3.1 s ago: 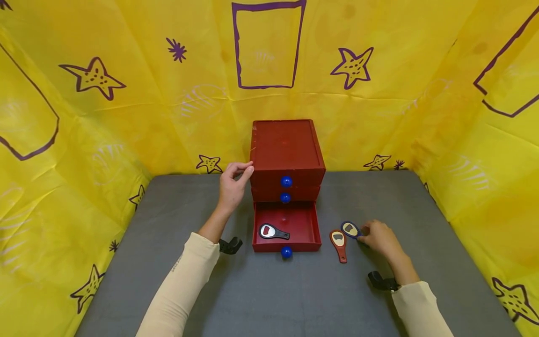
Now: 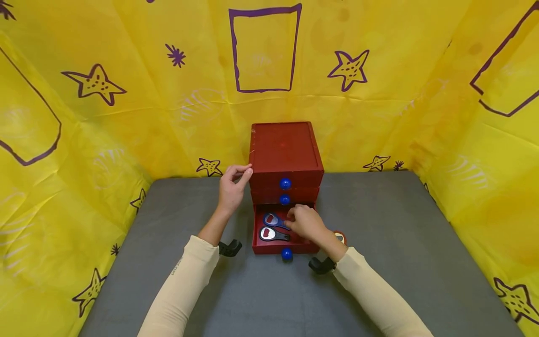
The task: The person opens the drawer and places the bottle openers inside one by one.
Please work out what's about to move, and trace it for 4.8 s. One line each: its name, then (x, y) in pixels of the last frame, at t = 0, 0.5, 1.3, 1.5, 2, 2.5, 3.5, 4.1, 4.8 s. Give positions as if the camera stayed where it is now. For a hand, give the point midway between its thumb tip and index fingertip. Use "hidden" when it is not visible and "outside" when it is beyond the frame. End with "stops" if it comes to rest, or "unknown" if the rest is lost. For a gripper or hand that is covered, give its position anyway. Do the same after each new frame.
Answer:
red bottle opener: (339, 240) (339, 240) (338, 246) (338, 246) (340, 244) (338, 241) (315, 218) (298, 219) (292, 219)
right hand: (284, 223) (305, 226) (342, 253) (341, 257) (347, 255) (343, 253) (324, 230) (301, 228) (295, 225)

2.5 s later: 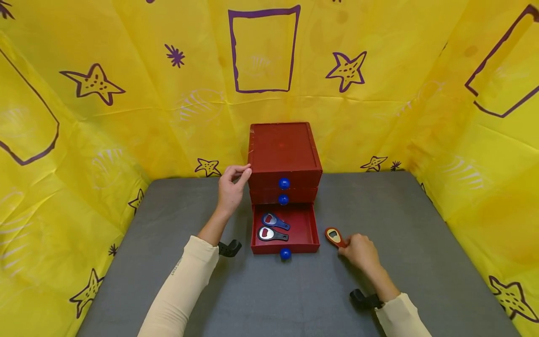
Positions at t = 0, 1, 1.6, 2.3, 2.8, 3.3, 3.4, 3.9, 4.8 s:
red bottle opener: (337, 240) (314, 217) (297, 218) (291, 219) stops
right hand: (341, 253) (322, 229) (300, 228) (294, 225) (293, 226) (285, 227) (284, 227) (284, 241) (283, 261)

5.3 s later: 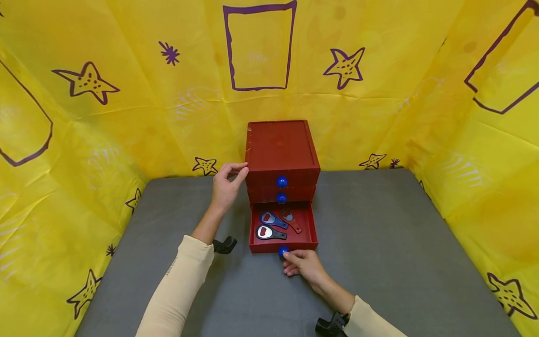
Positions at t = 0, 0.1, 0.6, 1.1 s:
red drawer with blue knob: (284, 230) (284, 230) (282, 225) (282, 217)
right hand: (280, 258) (279, 257) (278, 249) (278, 236)

